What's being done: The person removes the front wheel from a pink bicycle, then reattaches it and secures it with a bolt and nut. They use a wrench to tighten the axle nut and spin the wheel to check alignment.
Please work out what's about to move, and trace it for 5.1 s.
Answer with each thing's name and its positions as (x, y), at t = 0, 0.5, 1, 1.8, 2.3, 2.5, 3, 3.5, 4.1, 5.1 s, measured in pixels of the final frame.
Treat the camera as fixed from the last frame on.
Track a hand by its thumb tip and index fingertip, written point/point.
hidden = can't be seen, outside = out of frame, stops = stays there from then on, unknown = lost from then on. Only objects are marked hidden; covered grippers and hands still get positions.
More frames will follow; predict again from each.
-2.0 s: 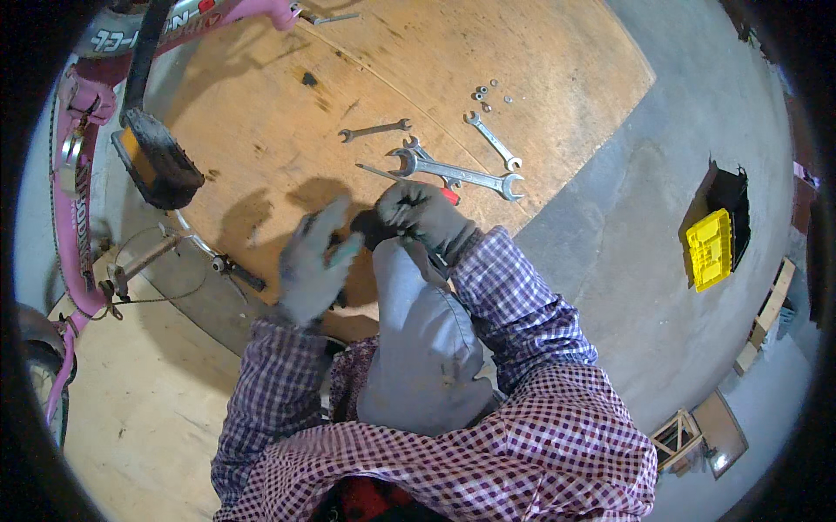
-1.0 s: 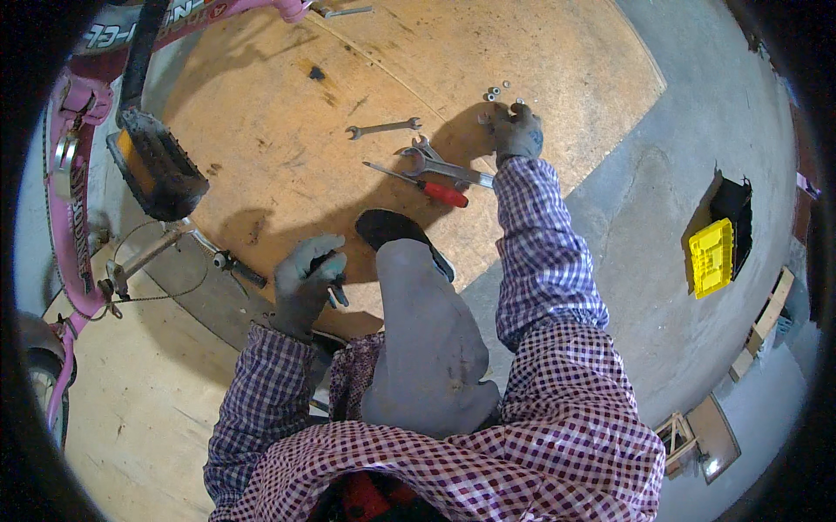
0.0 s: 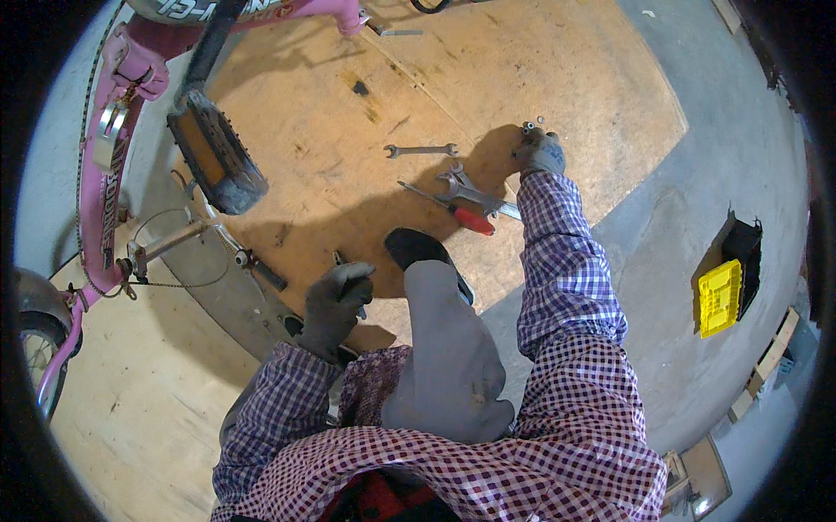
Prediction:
small metal axle nut: hidden hidden (335, 270) (330, 270) (316, 269) (327, 277) (325, 271) (334, 270) (328, 255) (355, 49)
small metal axle nut: hidden hidden (518, 167) (347, 240) hidden hidden hidden hidden hidden (408, 118)
left hand: (366, 285)/(368, 271) (357, 278)/(364, 264) (322, 273)/(334, 249) (318, 275)/(332, 263) (308, 272)/(316, 257) (317, 278)/(323, 267) (314, 275)/(318, 267) (328, 276)/(331, 263) (319, 270)/(317, 259) (350, 44)/(347, 46)
right hand: (519, 147)/(529, 132) (513, 139)/(522, 137) (517, 163)/(520, 162) (364, 240)/(368, 244) (351, 253)/(343, 248) (346, 261)/(337, 260) (344, 267)/(336, 266) (351, 265)/(341, 264) (348, 258)/(340, 255) (418, 125)/(411, 125)

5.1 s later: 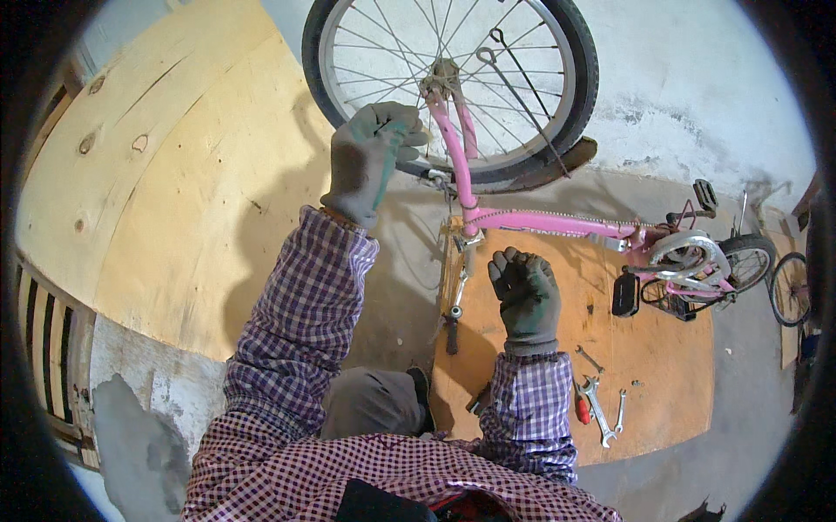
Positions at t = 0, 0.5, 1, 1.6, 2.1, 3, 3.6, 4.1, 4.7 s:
small metal axle nut: (418, 124) (437, 93) (442, 83) stops
small metal axle nut: (519, 258) (537, 214) (554, 209) (562, 211) stops
left hand: (402, 122)/(408, 113) (438, 92)/(441, 81) (455, 91)/(450, 75) (456, 90)/(451, 80) (457, 94)/(460, 82) (459, 90)/(459, 77) (466, 91)/(477, 77) (458, 88)/(464, 73) (454, 89)/(458, 70)
right hand: (536, 265)/(525, 259) (553, 220)/(543, 215) (571, 214)/(557, 211) (574, 218)/(565, 213) stops

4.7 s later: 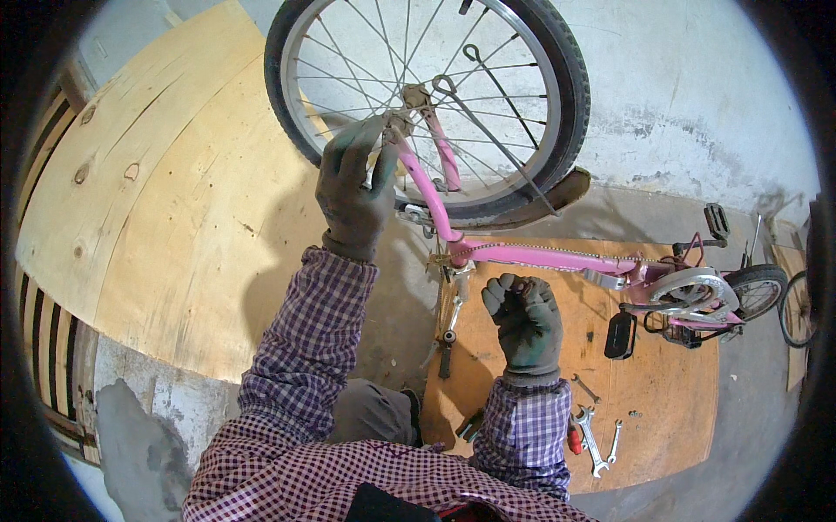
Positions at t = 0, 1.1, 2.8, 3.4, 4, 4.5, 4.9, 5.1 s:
small metal axle nut: (395, 121) (384, 135) stops
small metal axle nut: (517, 284) (505, 295) (452, 298) (452, 304) (422, 312) (320, 458) (263, 466) (287, 409)
left hand: (382, 147)/(380, 127) (497, 311)/(500, 290) (457, 310)/(467, 315) (454, 321)/(467, 315) (421, 321)/(433, 322) (327, 464)/(341, 462) (257, 467)/(265, 460) (280, 413)/(288, 406)
right hand: (533, 293)/(523, 286) (510, 300)/(507, 294) (473, 317)/(462, 295) (476, 316)/(469, 308) (443, 324)/(439, 316) (330, 478)/(328, 457) (376, 480)/(378, 468) (400, 444)/(401, 434)

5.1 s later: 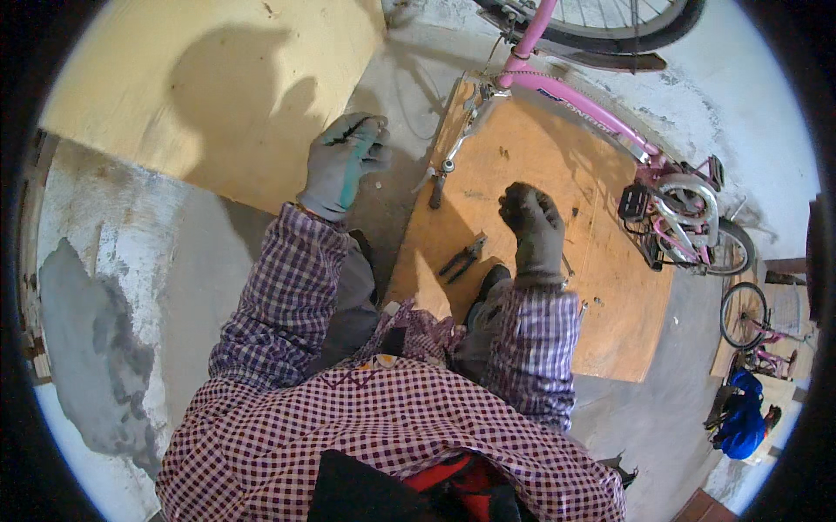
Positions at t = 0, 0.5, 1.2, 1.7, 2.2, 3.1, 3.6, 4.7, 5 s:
small metal axle nut: (383, 124) (411, 100) hidden hidden hidden hidden hidden hidden hidden
left hand: (371, 128)/(379, 124) (400, 101)/(404, 105) (363, 157)/(364, 162) (212, 83)/(216, 96) unknown
right hand: (526, 198)/(516, 193) (442, 125)/(438, 134) (428, 105)/(431, 122) unknown

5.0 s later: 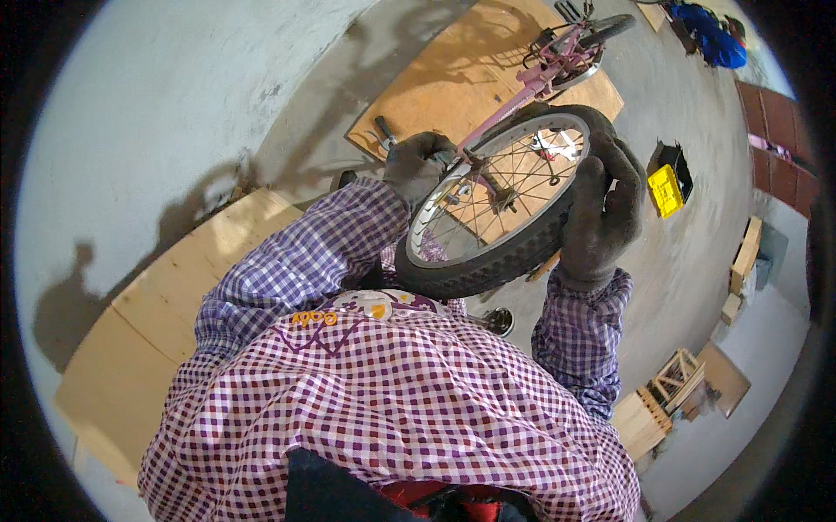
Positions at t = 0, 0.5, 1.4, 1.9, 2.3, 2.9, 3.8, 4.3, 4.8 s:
pink bicycle: (503, 114) (477, 106) (508, 110) (518, 111) (520, 112) (528, 108) (522, 111) (530, 97) (531, 82)
small metal axle nut: (456, 157) (448, 165) (455, 165) (458, 167) (465, 167) (463, 165) (464, 171) (469, 167) (463, 173)
left hand: (449, 153)/(449, 153) (445, 162)/(442, 157) (451, 170)/(451, 161) (450, 165)/(453, 159) (456, 168)/(465, 162) (453, 163)/(458, 156) (458, 172)/(463, 167) (466, 168)/(465, 163) (458, 177)/(460, 168)
right hand: (592, 166)/(600, 142) (569, 176)/(582, 158) (556, 174)/(578, 152) (561, 172)/(578, 149) (562, 171)/(580, 148) (560, 169)/(582, 147) (557, 172)/(578, 151) (568, 169)/(587, 142) (567, 176)/(602, 154)

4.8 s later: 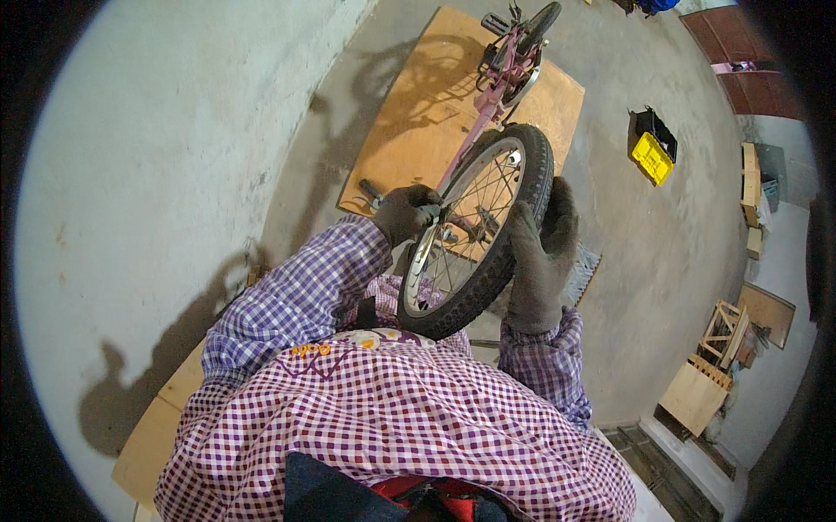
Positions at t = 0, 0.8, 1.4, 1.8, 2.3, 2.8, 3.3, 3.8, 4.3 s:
pink bicycle: (478, 128) (490, 125) (523, 111) (525, 118) (483, 104) (387, 118) (333, 140) (293, 202) (320, 208)
left hand: (432, 216)/(433, 207) (441, 215)/(442, 191) (430, 189)/(434, 170) (432, 207)/(442, 173) (399, 201)/(403, 182) (197, 215)/(198, 199) (206, 214)/(197, 196) (223, 287)/(206, 266) (212, 296)/(207, 278)
right hand: (515, 210)/(551, 183) (545, 216)/(525, 212) (546, 222)/(532, 226) (529, 230)/(519, 232) (483, 255)/(479, 256) (530, 268)/(525, 269) (512, 278)/(508, 279) (501, 298)/(500, 299) (499, 304)/(494, 308)

